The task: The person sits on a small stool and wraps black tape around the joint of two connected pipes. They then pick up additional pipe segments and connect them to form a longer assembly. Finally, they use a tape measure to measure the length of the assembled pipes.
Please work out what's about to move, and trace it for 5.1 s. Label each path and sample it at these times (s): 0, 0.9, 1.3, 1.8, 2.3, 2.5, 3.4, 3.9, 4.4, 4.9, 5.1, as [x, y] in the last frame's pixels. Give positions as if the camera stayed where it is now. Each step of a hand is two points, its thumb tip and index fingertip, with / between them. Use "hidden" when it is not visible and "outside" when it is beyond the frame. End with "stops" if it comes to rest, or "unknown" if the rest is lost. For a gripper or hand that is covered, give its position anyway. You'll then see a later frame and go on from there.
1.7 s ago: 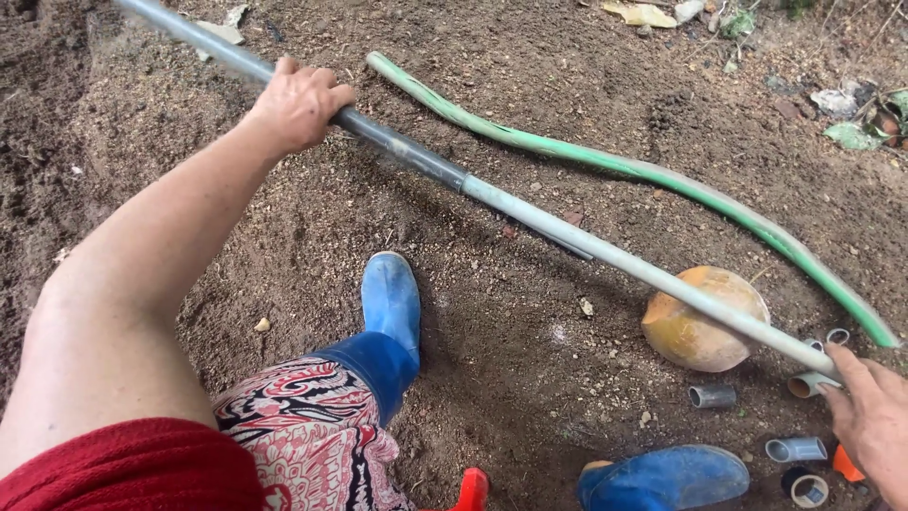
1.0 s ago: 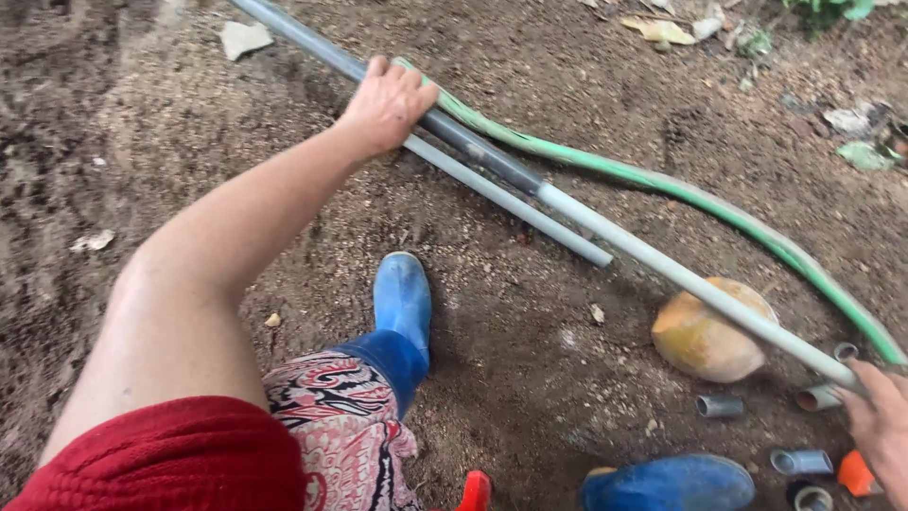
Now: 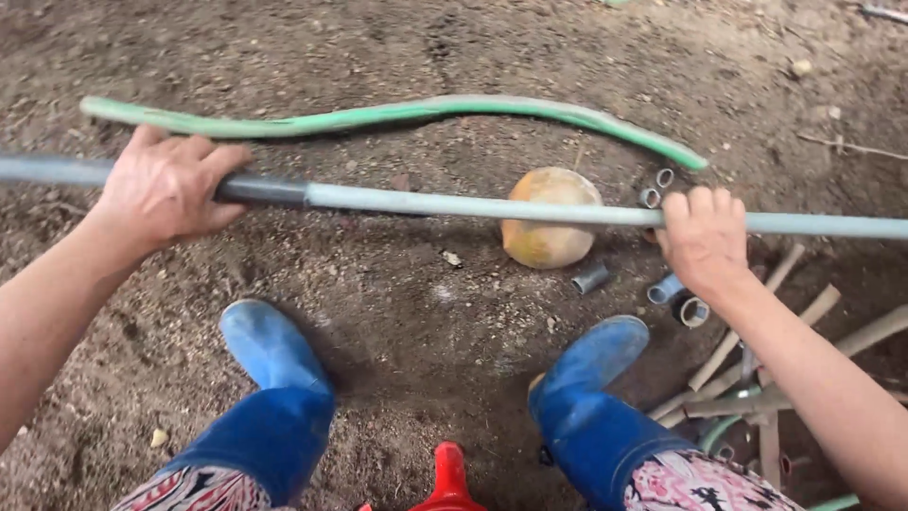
dark gray pipe: [99, 173] [177, 209] [144, 193] [133, 191] [95, 195] [105, 215] [127, 195] [332, 185] [180, 142] [138, 162] [130, 175]
long light gray pipe: [624, 216] [675, 200] [667, 211] [648, 204] [629, 203] [619, 204] [623, 189] [626, 191] [630, 193] [627, 204] [628, 212]
left hand: [247, 197]/[237, 157] [181, 201]/[183, 180] [290, 183]/[279, 173] [342, 192]/[347, 168] [340, 193]/[347, 182] [351, 206]/[340, 195] [317, 203]/[329, 173] [471, 241]/[496, 220] [387, 171]/[394, 155] [370, 184]/[357, 178] [371, 195]/[369, 180]
right hand: [665, 217]/[676, 213] [664, 211]/[658, 202] [714, 231]/[722, 221] [762, 228]/[768, 203] [745, 223]/[747, 200] [737, 223]/[740, 210] [716, 221]/[722, 180] unknown

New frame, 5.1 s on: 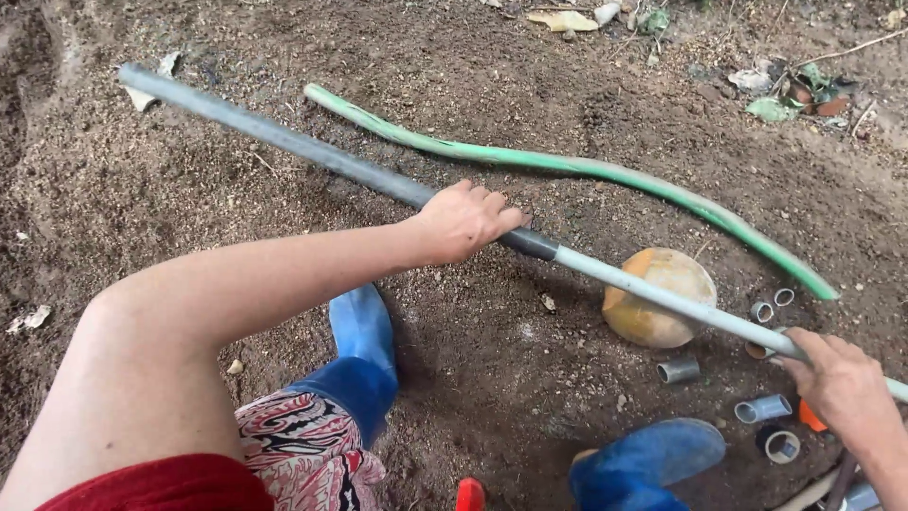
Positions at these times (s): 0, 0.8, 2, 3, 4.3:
dark gray pipe: [338, 160] [359, 160] [425, 186] [402, 134] [402, 134]
long light gray pipe: [738, 325] [736, 320] outside stops
orange tape measure: [812, 414] [812, 414] [812, 414] [860, 369] outside
left hand: [505, 231]/[506, 218] [527, 240]/[491, 219] [498, 221]/[511, 171] [341, 201]/[354, 163] [584, 243]/[631, 203]
right hand: [789, 363]/[791, 338] [781, 358]/[787, 324] [813, 471]/[837, 471] [811, 362]/[882, 358] outside

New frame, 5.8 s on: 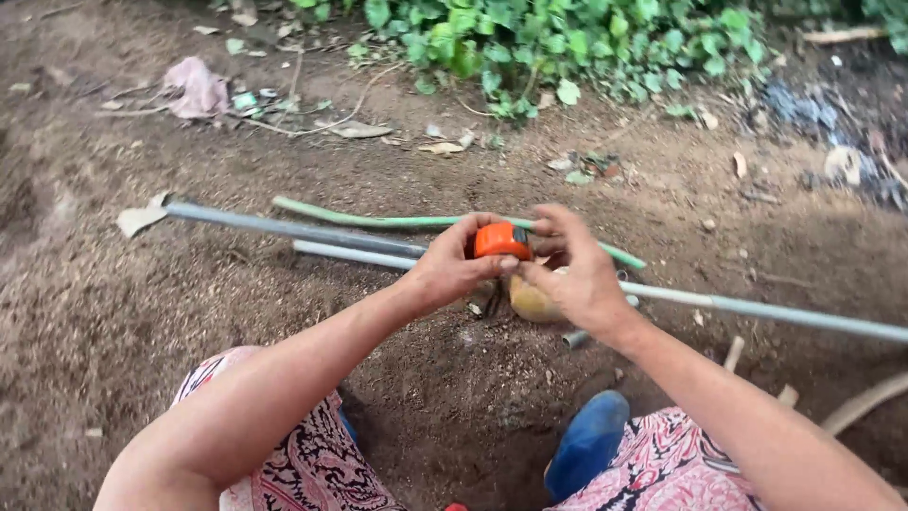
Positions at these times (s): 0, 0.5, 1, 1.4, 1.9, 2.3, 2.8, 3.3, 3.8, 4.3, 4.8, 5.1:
orange tape measure: [501, 244] [484, 231] [491, 232] [500, 247] [496, 257] [506, 257] [562, 305] [525, 305] [526, 291] [521, 282] stops
left hand: [516, 267]/[505, 226] [506, 250]/[485, 208] [497, 248]/[468, 190] [491, 240]/[481, 216] [471, 248]/[464, 243] [363, 195]/[357, 216] [59, 220]/[61, 237] [145, 220]/[161, 214] [284, 244]/[294, 248] [274, 238]/[287, 240] [279, 238]/[283, 237] [271, 237]/[277, 238]
right hand: [518, 272]/[537, 204] [487, 258]/[486, 196] [483, 279]/[490, 190] [483, 283]/[476, 208] [500, 295]/[473, 229] [511, 288]/[505, 243] [588, 319]/[541, 268] [530, 328]/[518, 285] [521, 318]/[513, 279] [506, 310]/[501, 267] [504, 301]/[495, 264] [504, 300]/[497, 258]

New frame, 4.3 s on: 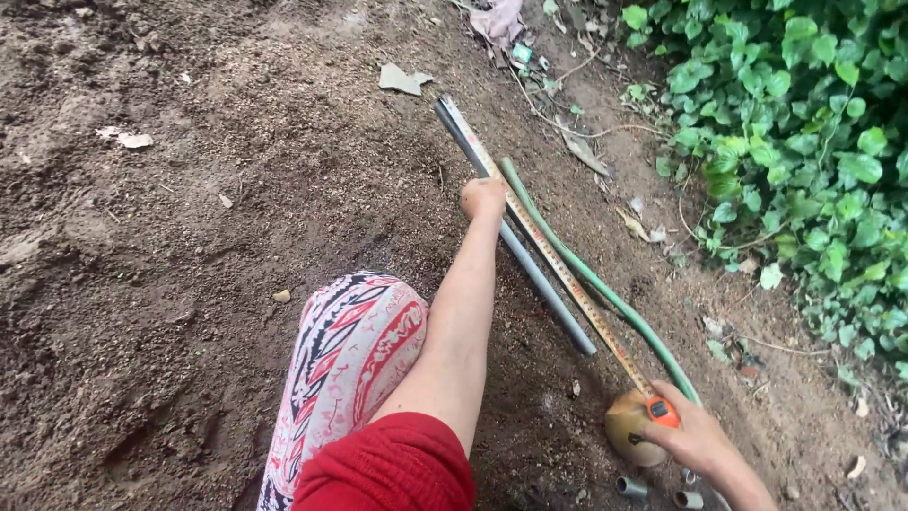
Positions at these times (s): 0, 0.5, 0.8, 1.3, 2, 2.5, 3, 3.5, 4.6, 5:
dark gray pipe: [508, 213] [508, 213] [508, 213] [508, 213] [508, 213] [508, 213] [508, 213] [508, 213] [467, 160] [419, 156]
long light gray pipe: outside outside outside outside outside outside outside outside [723, 474] [684, 447]
orange tape measure: [661, 412] [664, 409] [668, 407] [644, 392] [629, 372] [643, 361] [632, 367] [633, 365] [695, 405] [730, 504]
left hand: [494, 176]/[497, 185] [496, 179]/[498, 182] [494, 175]/[496, 178] [473, 156]/[477, 160] [476, 157]/[477, 164] [478, 153]/[479, 161] [485, 153]/[484, 163] [491, 153]/[489, 161] [497, 190]/[495, 194] [454, 197]/[426, 182]
right hand: [640, 427]/[652, 381] [650, 422]/[658, 379] [651, 421]/[666, 378] [634, 410]/[643, 361] [623, 382]/[619, 340] [621, 361]/[618, 351] [621, 357]/[617, 351] [624, 354]/[621, 353] [687, 376]/[686, 374] [719, 481]/[709, 475]

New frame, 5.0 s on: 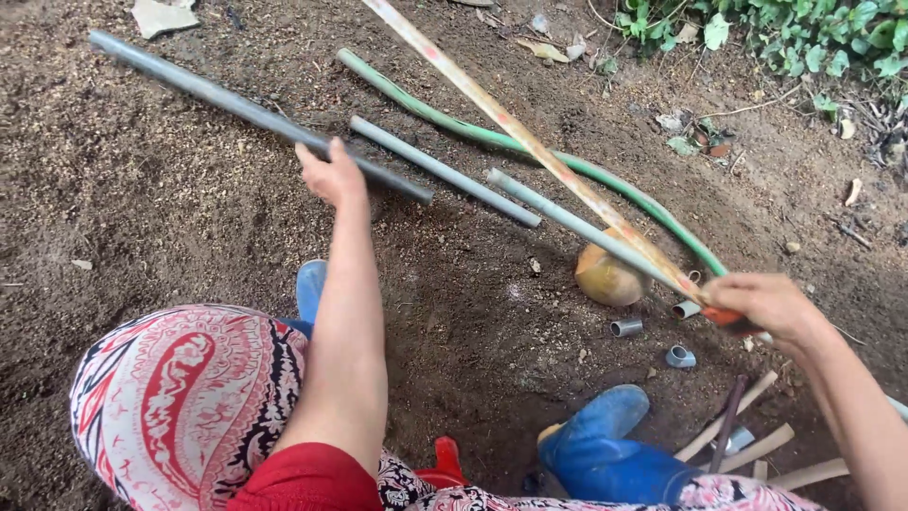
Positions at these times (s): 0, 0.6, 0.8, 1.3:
long light gray pipe: [667, 280] [735, 325] [735, 326] [710, 337]
orange tape measure: [725, 312] [809, 442] [809, 445] [793, 407]
left hand: [335, 144]/[300, 142] [549, 213]/[553, 207] [533, 208]/[542, 206] [486, 208]/[491, 197]
right hand: [709, 296]/[699, 295] [799, 428]/[790, 422] [800, 431]/[790, 425] [783, 397]/[775, 391]

